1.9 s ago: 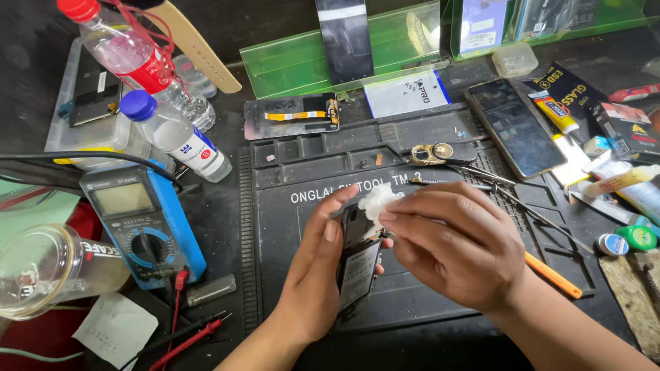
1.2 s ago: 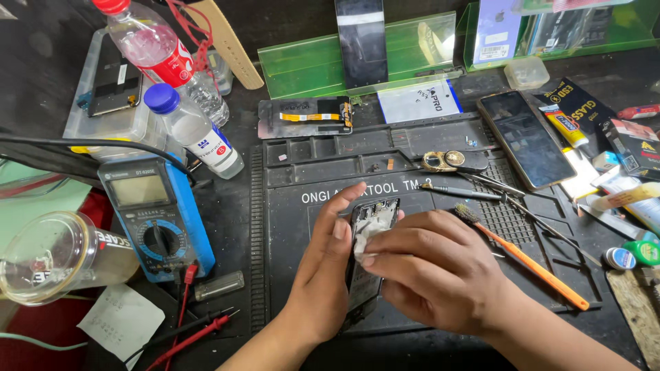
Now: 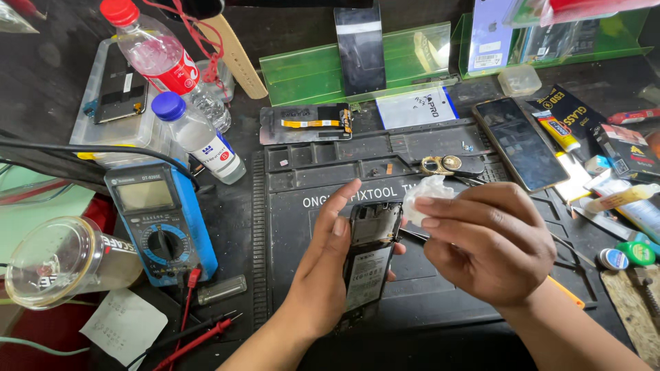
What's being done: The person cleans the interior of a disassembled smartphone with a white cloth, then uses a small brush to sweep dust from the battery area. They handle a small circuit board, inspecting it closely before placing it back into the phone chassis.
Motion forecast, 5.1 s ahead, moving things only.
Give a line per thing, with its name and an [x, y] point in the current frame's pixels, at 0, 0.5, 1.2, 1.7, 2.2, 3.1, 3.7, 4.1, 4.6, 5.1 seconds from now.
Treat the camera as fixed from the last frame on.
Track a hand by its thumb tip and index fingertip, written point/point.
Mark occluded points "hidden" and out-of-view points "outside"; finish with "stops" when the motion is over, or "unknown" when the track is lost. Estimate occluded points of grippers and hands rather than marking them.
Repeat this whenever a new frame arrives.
opened phone chassis with battery: [368, 263] [366, 266] [370, 266] [366, 259] [356, 248] [311, 233] [317, 233] [327, 237] [326, 238] [320, 239]
crumpled white cloth: [426, 198] [391, 213] [382, 235] [388, 215] [407, 191] [414, 150] stops
black smartphone in gold case: [520, 143] [520, 143] [520, 143] [520, 143] [520, 143] [493, 119] [515, 124] [486, 135] [485, 134] [519, 123]
left hand: [341, 229]/[360, 189] [337, 226]/[358, 194] [343, 232]/[379, 219] [342, 228]/[372, 211] [323, 220]/[346, 196] [270, 207]/[305, 176] [278, 204]/[313, 182] [288, 209]/[319, 186] stops
right hand: [438, 234]/[430, 228] [394, 263]/[385, 244] [400, 257]/[389, 242] [404, 247]/[397, 235] [413, 212]/[414, 211] [482, 140]/[487, 112] [504, 163]/[542, 99] [464, 180]/[521, 135] [471, 173]/[510, 115] [501, 154]/[565, 98]

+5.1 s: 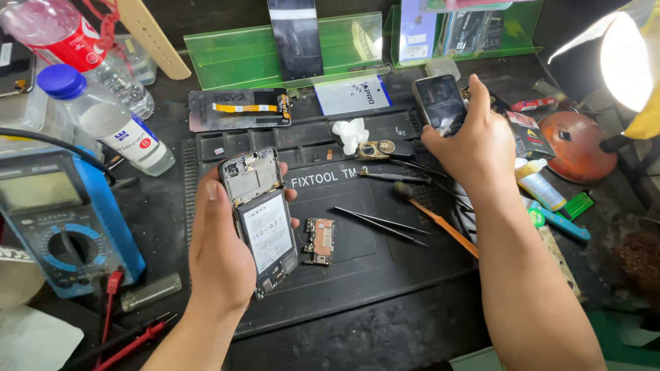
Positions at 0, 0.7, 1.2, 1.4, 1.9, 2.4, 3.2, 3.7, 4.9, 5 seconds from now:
opened phone chassis with battery: [260, 222] [250, 213] [251, 212] [248, 212] [243, 209] [242, 214] [279, 229] [306, 241] [311, 236] [311, 236]
crumpled white cloth: [351, 135] [351, 135] [351, 135] [351, 135] [351, 135] [350, 119] [366, 168] [352, 189] [351, 195] [350, 198]
black smartphone in gold case: [443, 107] [437, 125] stops
left hand: [216, 192]/[256, 170] [195, 189]/[243, 163] [194, 186]/[238, 161] [190, 186]/[236, 161] [185, 183]/[233, 158] [190, 189]/[231, 161] [236, 206]/[268, 175] [263, 217]/[303, 186] [285, 234]/[314, 195] [287, 235]/[316, 195]
right hand: [430, 136]/[480, 85] [507, 336]/[447, 361] unknown

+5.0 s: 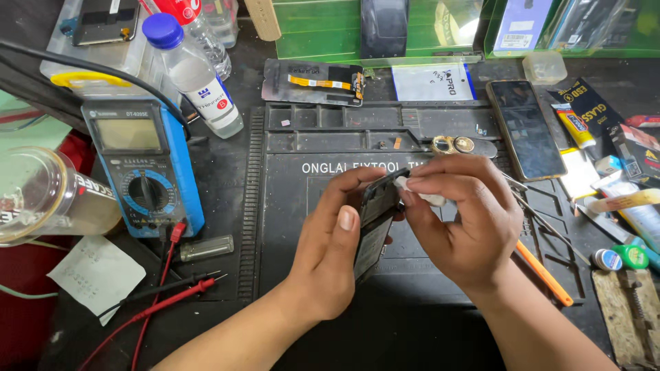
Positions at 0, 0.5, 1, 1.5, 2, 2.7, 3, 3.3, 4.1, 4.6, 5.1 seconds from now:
opened phone chassis with battery: [374, 225] [373, 212] [375, 214] [365, 225] [363, 221] [370, 197] [359, 211] [349, 215] [351, 218] [366, 213] [366, 217]
crumpled white cloth: [421, 192] [406, 187] [419, 183] [417, 171] [413, 168] [412, 173] [403, 185] [434, 214] [431, 212] [400, 211] [387, 204]
left hand: [352, 219]/[384, 182] [355, 212]/[382, 181] [360, 202]/[388, 178] [344, 188]/[382, 172] [337, 185]/[377, 164] [346, 219]/[373, 177] [325, 204]/[365, 168] [308, 193]/[355, 167] [313, 201]/[353, 174] [335, 220]/[370, 179] [334, 207]/[367, 173]
right hand: [408, 193]/[417, 189] [404, 196]/[403, 183] [418, 187]/[450, 188] [422, 179]/[430, 194] [418, 178]/[427, 192] [425, 191]/[423, 204] [412, 209]/[414, 212] [458, 214]/[420, 204] [452, 216]/[428, 206] [402, 247]/[403, 236] [397, 247]/[399, 236]

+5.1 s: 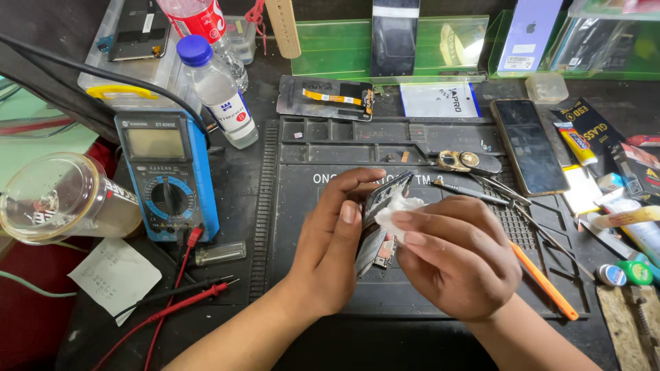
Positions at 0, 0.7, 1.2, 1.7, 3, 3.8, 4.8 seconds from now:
opened phone chassis with battery: [377, 225] [377, 234] [374, 235] [380, 252] [381, 241] [335, 204] [361, 185]
crumpled white cloth: [397, 213] [389, 214] [398, 201] [400, 202] [419, 197] [501, 200] [501, 200]
small copper-colored circuit board: [385, 250] [385, 250] [385, 250] [385, 250] [385, 250] [385, 250] [407, 228]
metal tweezers: hidden hidden hidden hidden hidden [433, 234] [428, 212]
left hand: [349, 214]/[378, 184] [348, 207]/[382, 183] [355, 208]/[396, 191] [365, 208]/[403, 197] [357, 206]/[379, 167] [299, 169]/[305, 119] [323, 217]/[294, 171]
right hand: [406, 255]/[409, 243] [397, 259]/[394, 242] [394, 243]/[396, 229] [407, 245]/[402, 231] [447, 222]/[442, 213] [443, 261]/[442, 231] [399, 255]/[388, 194]

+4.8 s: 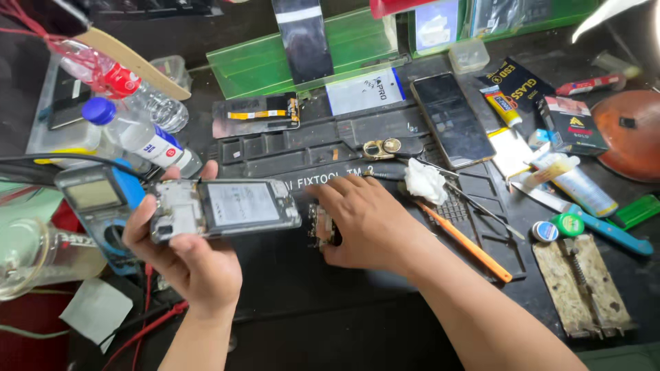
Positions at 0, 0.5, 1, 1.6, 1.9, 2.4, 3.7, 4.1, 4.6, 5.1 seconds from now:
opened phone chassis with battery: [227, 208] [297, 232] [309, 247] [323, 235] [327, 236] [332, 235] [331, 235] [326, 238] stops
crumpled white cloth: [425, 181] [425, 181] [425, 181] [425, 181] [425, 181] hidden [493, 117] [467, 91] stops
small copper-colored circuit board: [322, 227] [322, 191] stops
metal tweezers: [365, 202] [361, 193] [361, 193] [376, 204] [383, 210] [397, 221] [455, 226] stops
orange toothbrush: [459, 237] [459, 237] [459, 237] [459, 237] [459, 237] [459, 237] [459, 237] [426, 229] [299, 293] [278, 264]
left hand: [182, 246]/[157, 211] [261, 236]/[259, 201] [268, 301]/[258, 209] [284, 285]/[281, 207] [286, 286]/[283, 208] [298, 279]/[290, 210] [311, 272]/[295, 242] [273, 264]/[270, 212] [275, 285]/[264, 194] [276, 281]/[248, 183]
right hand: [331, 250]/[310, 196] [317, 276]/[315, 190] [326, 298]/[313, 222] [337, 285]/[319, 216] [338, 277]/[325, 220] [388, 217]/[386, 200] [503, 157]/[505, 140] [437, 240]/[459, 237] [323, 311]/[319, 281] [305, 296]/[296, 265]

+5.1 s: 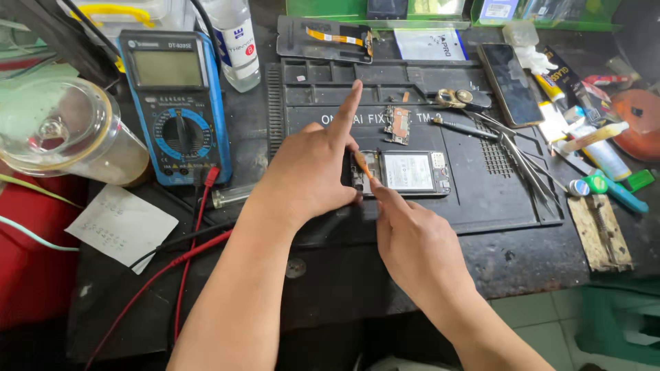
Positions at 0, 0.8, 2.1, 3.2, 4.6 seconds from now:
orange toothbrush: [374, 182] [373, 185] [381, 191] [385, 189] [425, 132]
left hand: [360, 204]/[362, 89] [360, 202]/[359, 88] [365, 206]/[374, 109] [365, 208]/[372, 123] [383, 214]/[380, 156]
right hand: [390, 220]/[376, 191] [395, 221]/[382, 197] [392, 249]/[384, 209] [405, 245]/[391, 203] [447, 125]/[446, 130]

